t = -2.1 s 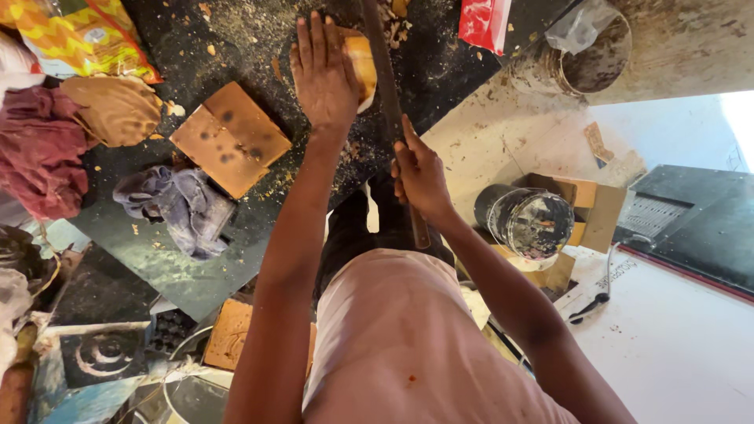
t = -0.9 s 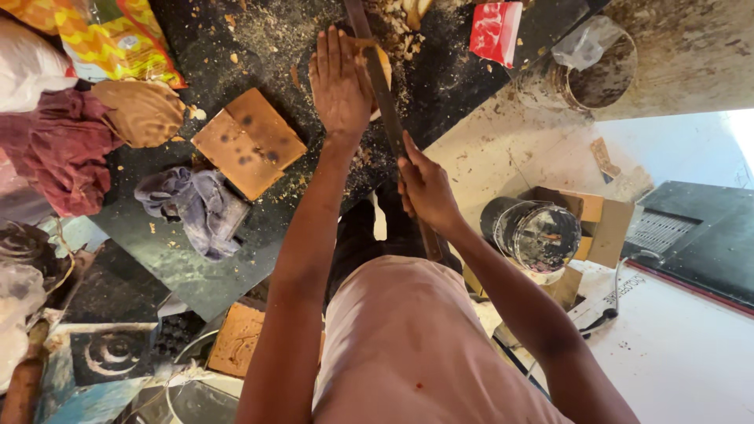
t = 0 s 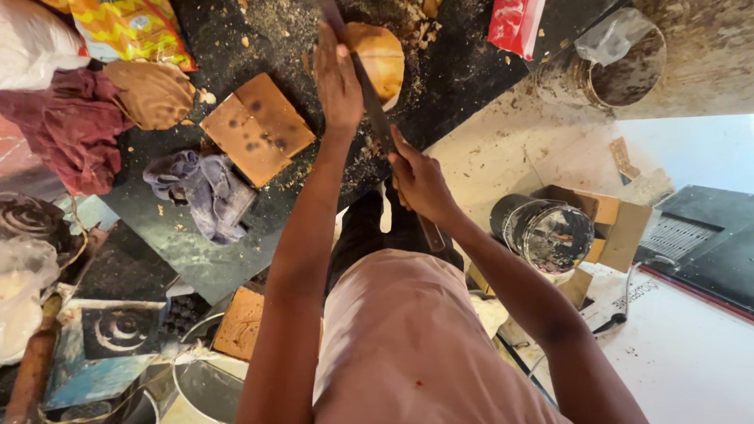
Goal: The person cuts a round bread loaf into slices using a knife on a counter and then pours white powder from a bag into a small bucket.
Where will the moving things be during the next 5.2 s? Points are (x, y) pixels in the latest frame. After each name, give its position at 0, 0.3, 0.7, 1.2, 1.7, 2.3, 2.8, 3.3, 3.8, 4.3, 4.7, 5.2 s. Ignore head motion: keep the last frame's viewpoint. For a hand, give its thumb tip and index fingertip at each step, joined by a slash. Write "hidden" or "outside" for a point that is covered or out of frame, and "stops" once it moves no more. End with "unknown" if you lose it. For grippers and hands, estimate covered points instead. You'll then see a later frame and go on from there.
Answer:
long knife with wooden handle: (376, 114) (397, 111) (376, 85) (355, 113) (383, 107) (351, 107) (351, 107) (337, 111) (321, 118) (341, 117) (346, 113) (336, 120)
round golden bread loaf: (369, 68) (366, 66) (350, 70) (337, 75) (334, 79) (340, 81) (339, 78) (336, 74) (335, 78) (338, 72) stops
left hand: (339, 49)/(324, 22) (310, 53)/(296, 24) (346, 72)/(329, 42) (333, 80)/(316, 48) (296, 122)/(276, 97) (334, 117)/(303, 92) (334, 114)/(305, 89) (330, 112)/(304, 86) (329, 113)/(297, 88) (297, 137)/(294, 98) unknown
right hand: (390, 158)/(391, 124) (407, 148)/(410, 113) (395, 127)/(395, 92) (382, 154)/(377, 119) (411, 158)/(408, 123) (381, 154)/(379, 123) (375, 153)/(376, 124) (363, 152)/(361, 123) (361, 159)/(349, 127) (376, 163)/(373, 133) (374, 164)/(373, 131) (363, 162)/(362, 128)

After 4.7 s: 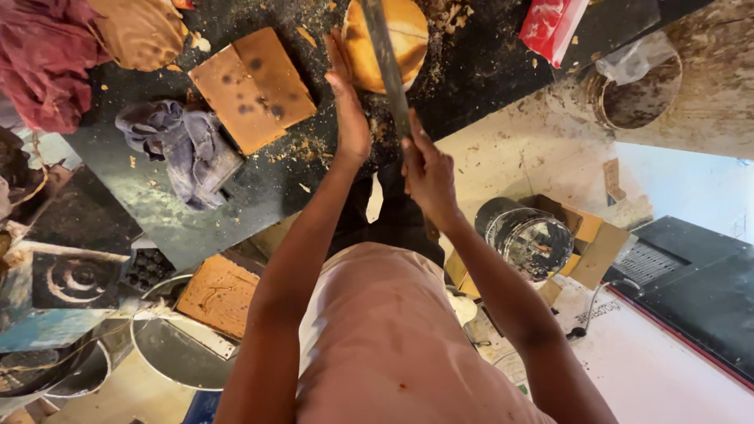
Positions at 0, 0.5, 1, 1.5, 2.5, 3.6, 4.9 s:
long knife with wooden handle: (394, 88) (382, 94) outside outside outside outside (401, 83)
round golden bread loaf: (385, 42) (385, 42) (382, 35) (351, 73) (327, 73) (317, 61) (329, 60)
right hand: (403, 148)/(410, 113) (393, 144)/(398, 108) (402, 6)/outside (374, 48)/(374, 26) (347, 82)/(358, 28) (396, 52)/outside (422, 137)/(416, 102)

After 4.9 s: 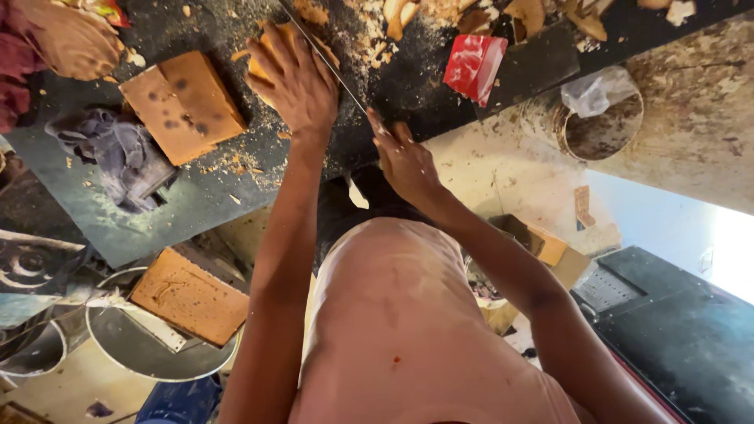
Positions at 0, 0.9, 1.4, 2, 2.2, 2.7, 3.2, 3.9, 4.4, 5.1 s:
long knife with wooden handle: (348, 90) (386, 62) (364, 84) (356, 70) (372, 110) (370, 30) (370, 30) (386, 27) (362, 60) (384, 87)
left hand: (313, 56)/(290, 28) (332, 107)/(303, 19) (351, 88)/(319, 19) (343, 68)/(323, 24) (341, 67)/(322, 23) (280, 110)/(244, 94) (252, 89)/(234, 70) (308, 29)/(263, 12) (305, 29)/(273, 14) (301, 26)/(273, 13)
right hand: (380, 144)/(372, 110) (403, 129)/(404, 96) (387, 154)/(386, 119) (375, 149)/(376, 116) (390, 165)/(391, 133) (363, 75)/(352, 43) (329, 66)/(331, 35) (421, 104)/(420, 64) (417, 107)/(401, 83) (426, 134)/(419, 105)

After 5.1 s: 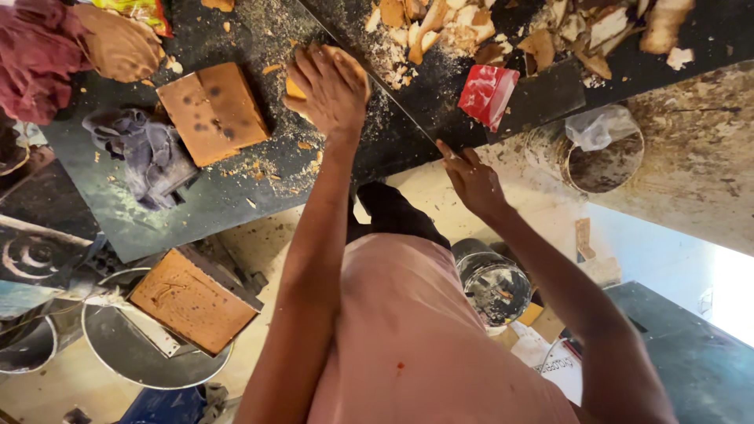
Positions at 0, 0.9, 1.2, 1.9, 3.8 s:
long knife with wooden handle: (406, 114) (447, 65) stops
round golden bread loaf: (328, 82) (380, 82) (453, 27) outside hidden
left hand: (336, 55)/(312, 42) (375, 128)/(331, 69) (434, 72)/outside outside (622, 50)/(639, 13)
right hand: (443, 161)/(439, 134) (393, 129)/(404, 31) (451, 77)/outside (444, 16)/outside unknown

